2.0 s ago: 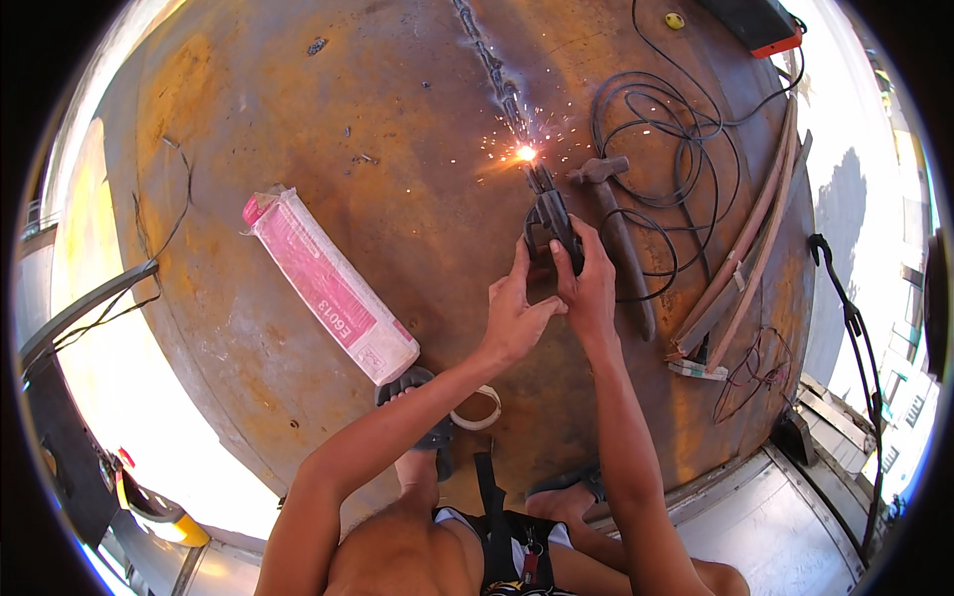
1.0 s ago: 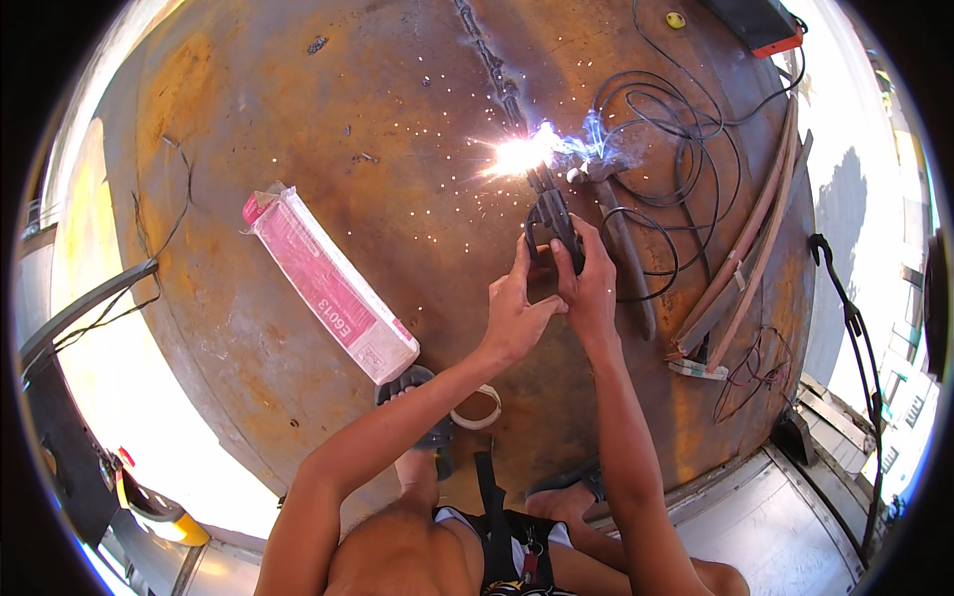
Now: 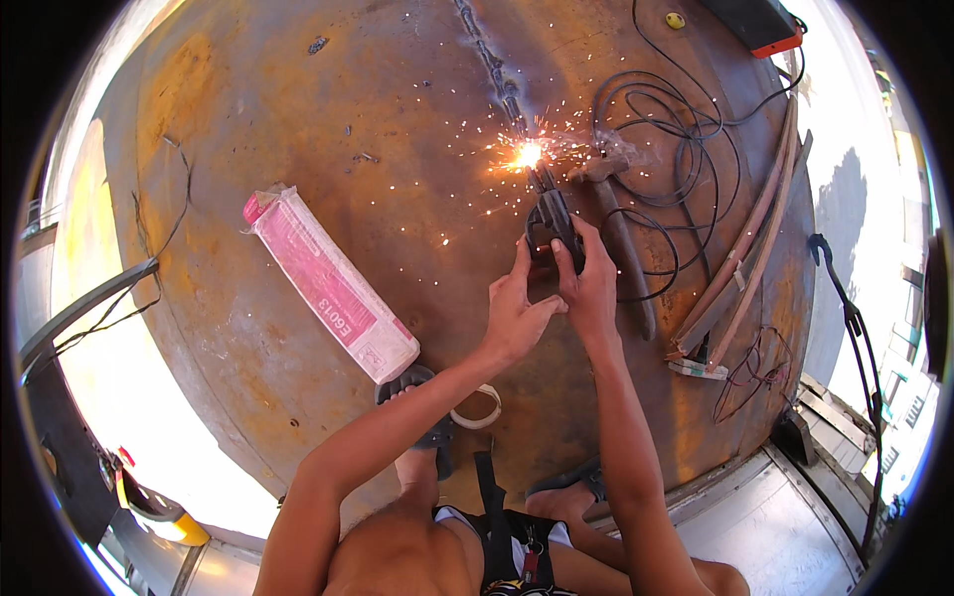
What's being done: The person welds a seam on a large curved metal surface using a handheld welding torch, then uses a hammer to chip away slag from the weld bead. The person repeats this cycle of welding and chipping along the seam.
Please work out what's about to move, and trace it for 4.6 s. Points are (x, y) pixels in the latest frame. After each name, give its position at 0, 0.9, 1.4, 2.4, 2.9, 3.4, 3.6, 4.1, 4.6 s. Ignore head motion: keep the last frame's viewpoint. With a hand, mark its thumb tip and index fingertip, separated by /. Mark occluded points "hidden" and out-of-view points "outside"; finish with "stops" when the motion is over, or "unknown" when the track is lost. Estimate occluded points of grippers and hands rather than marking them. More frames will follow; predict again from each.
black welding electrode holder: (555, 218) (555, 218) (570, 250) (557, 221) stops
left hand: (559, 301)/(533, 229) (551, 299)/(531, 231) (574, 349)/(532, 270) (558, 300)/(525, 240) stops
right hand: (557, 240)/(571, 217) (558, 241)/(570, 219) (572, 276)/(590, 250) (561, 243)/(575, 222) stops

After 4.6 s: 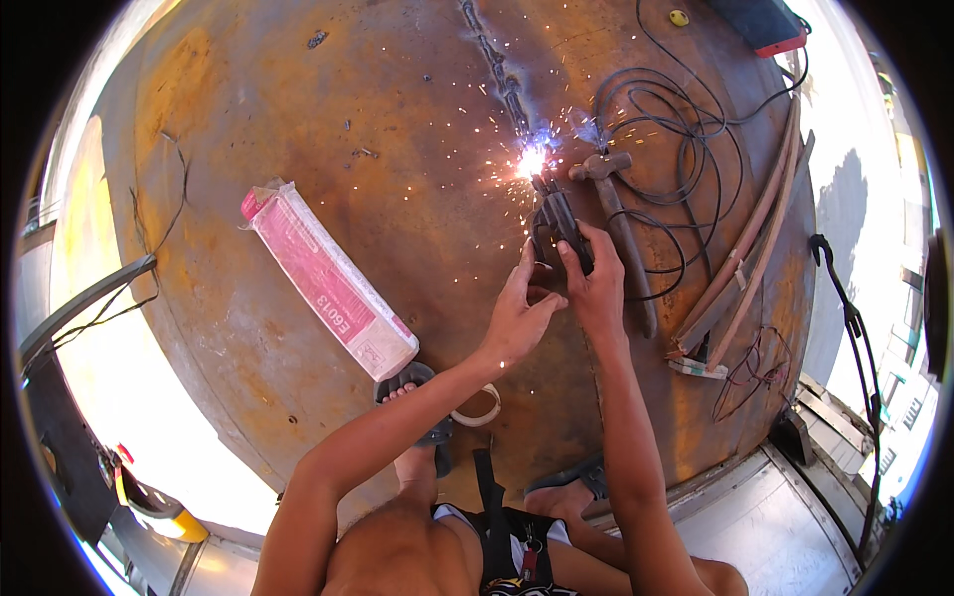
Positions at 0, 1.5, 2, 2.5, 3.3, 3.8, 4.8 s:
black welding electrode holder: (560, 219) (561, 219) (562, 220) (508, 263) (458, 286) (486, 334) (499, 288)
ball-peen hammer: (625, 231) (625, 231) (625, 231) (625, 231) (623, 236) (631, 217) (612, 96)
left hand: (560, 299)/(525, 237) (558, 301)/(526, 238) (560, 303)/(527, 241) (529, 289)/(505, 273) (479, 298)/(455, 288) (505, 353)/(478, 334) (527, 309)/(490, 289)
right hand: (564, 242)/(576, 224) (566, 245)/(577, 227) (565, 246)/(576, 228) (526, 314)/(540, 266) (631, 277)/(638, 267) (633, 272)/(645, 264) (587, 160)/(593, 157)

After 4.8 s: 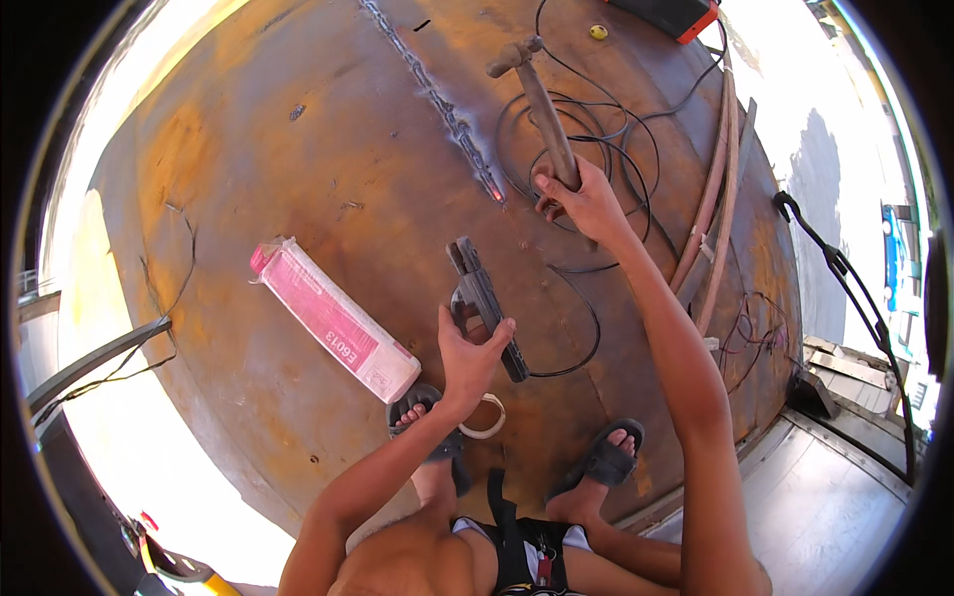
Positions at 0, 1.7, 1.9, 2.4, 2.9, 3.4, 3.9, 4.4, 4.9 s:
black welding electrode holder: (481, 302) (505, 280) (493, 278) (521, 266) (549, 287) (548, 276) (544, 264) (534, 277) (539, 295)
orange and black welding machine: (671, 13) (671, 13) outside (651, 2) (687, 26) (689, 24) (688, 25) (696, 18) (687, 18)
left hand: (508, 316)/(475, 306) (531, 295)/(499, 287) (522, 293)/(485, 285) (555, 281)/(508, 269) (586, 304)/(540, 289) (584, 292)/(540, 279) (575, 273)/(533, 258) (566, 285)/(524, 274) (572, 301)/(533, 297)
right hand: (535, 177)/(541, 175) (572, 112)/(589, 107) outside outside (694, 31)/(673, 21) (693, 26)/(680, 20) (687, 24)/(671, 15) (694, 11)/outside (525, 149)/(518, 135)

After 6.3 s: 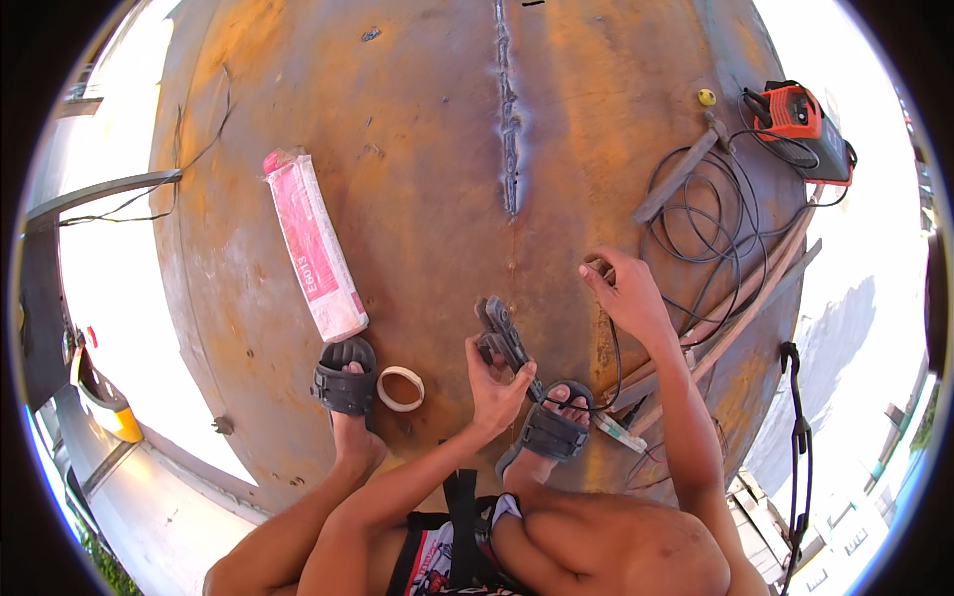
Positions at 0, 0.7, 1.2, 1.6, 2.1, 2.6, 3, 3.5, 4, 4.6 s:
black welding electrode holder: (507, 344) (478, 298) (435, 288) (498, 337) (582, 339) (639, 349) (636, 377) (640, 381) (658, 367) (642, 360)
ball-peen hammer: (681, 171) (679, 171) (679, 169) (689, 168) (626, 209) (619, 194) (571, 202) (574, 225) (574, 249) (549, 269)
left hand: (531, 361)/(497, 338) (498, 296)/(479, 308) (470, 293)/(445, 303) (525, 351)/(483, 346) (588, 366)/(546, 331) (648, 374)/(615, 329) (654, 414)/(619, 355) (645, 422)/(622, 360) (647, 415)/(627, 353) (643, 407)/(619, 342)
right hand: (583, 268)/(591, 262) (643, 199)/(663, 180) (646, 196)/(676, 173) (664, 190)/(701, 173) (636, 261)/(622, 264) (626, 281)/(612, 252) (579, 245)/(596, 250) (576, 261)/(594, 273) (565, 271)/(580, 276) (549, 284)/(565, 288)

